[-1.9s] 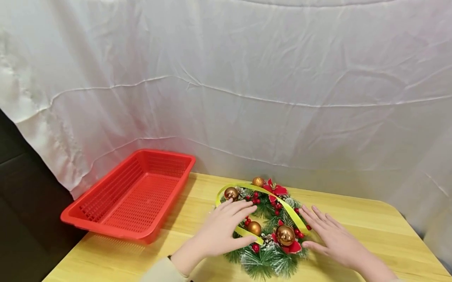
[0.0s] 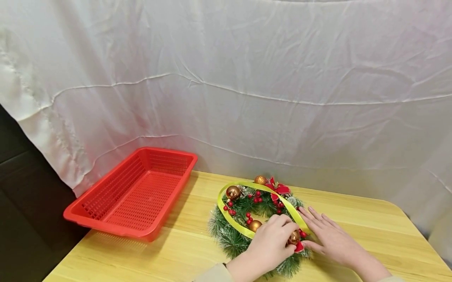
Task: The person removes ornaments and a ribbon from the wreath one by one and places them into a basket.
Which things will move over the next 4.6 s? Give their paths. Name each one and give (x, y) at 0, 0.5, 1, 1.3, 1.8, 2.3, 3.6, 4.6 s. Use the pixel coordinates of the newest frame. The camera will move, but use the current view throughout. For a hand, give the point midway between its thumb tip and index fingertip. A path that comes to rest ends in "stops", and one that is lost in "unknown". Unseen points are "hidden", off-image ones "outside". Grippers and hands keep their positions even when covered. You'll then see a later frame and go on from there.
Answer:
shiny bronze ball ornament: (293, 237) (282, 221) (253, 203) (232, 200) (205, 193) (182, 182) (136, 198) hidden
left hand: (299, 238) (289, 221) (258, 202) (236, 199) (208, 190) (186, 180) (141, 195) (192, 186)

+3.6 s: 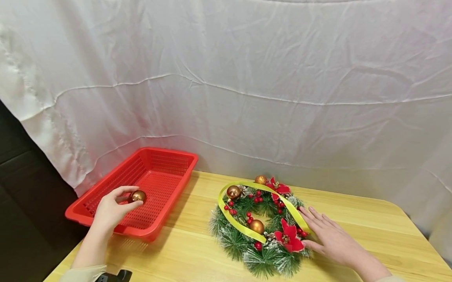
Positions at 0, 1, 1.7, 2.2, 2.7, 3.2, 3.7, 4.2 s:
shiny bronze ball ornament: (138, 197) hidden (138, 224) stops
small gold ball ornament: (256, 227) (256, 227) (256, 227) (257, 228) (257, 229) (258, 224) (255, 207) (243, 202)
left hand: (142, 195) (192, 186) (262, 212) (265, 223) (263, 230) (264, 225) (261, 207) (248, 201)

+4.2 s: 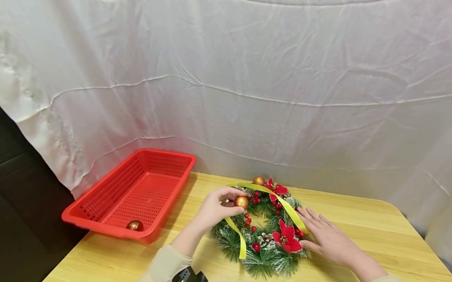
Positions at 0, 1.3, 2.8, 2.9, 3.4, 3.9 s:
small gold ball ornament: (241, 203) (202, 182) (157, 180) (155, 181) (149, 190) (154, 212)
left hand: (246, 202) (207, 181) (160, 177) (158, 179) (153, 187) (158, 185)

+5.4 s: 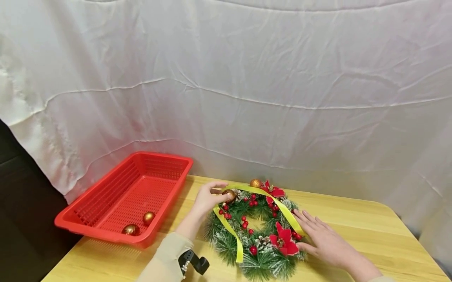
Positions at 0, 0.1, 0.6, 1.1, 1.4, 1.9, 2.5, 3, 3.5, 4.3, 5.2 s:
shiny bronze ball ornament: (229, 196) (229, 196) (230, 196) (230, 196) (229, 192) (226, 184) (214, 179) (203, 185) (194, 179) (171, 174) (138, 188)
left hand: (231, 190) (231, 191) (234, 196) (234, 196) (233, 192) (230, 183) (218, 178) (207, 183) (198, 177) (174, 172) (142, 184)

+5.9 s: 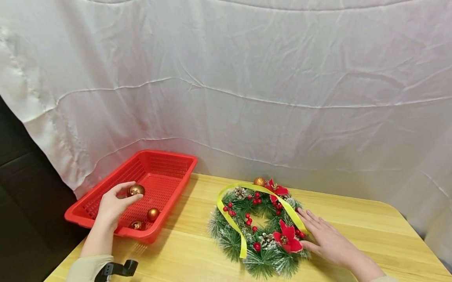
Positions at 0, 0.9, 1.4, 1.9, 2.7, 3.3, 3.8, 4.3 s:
shiny bronze ball ornament: (136, 191) (125, 201) (118, 207) stops
yellow ribbon: (242, 185) (242, 185) (242, 185) (242, 185) (241, 184) (235, 178) (234, 169) (228, 158)
left hand: (140, 188) (153, 183) (198, 176) (222, 182) (225, 190) (227, 174) (229, 164) (220, 152)

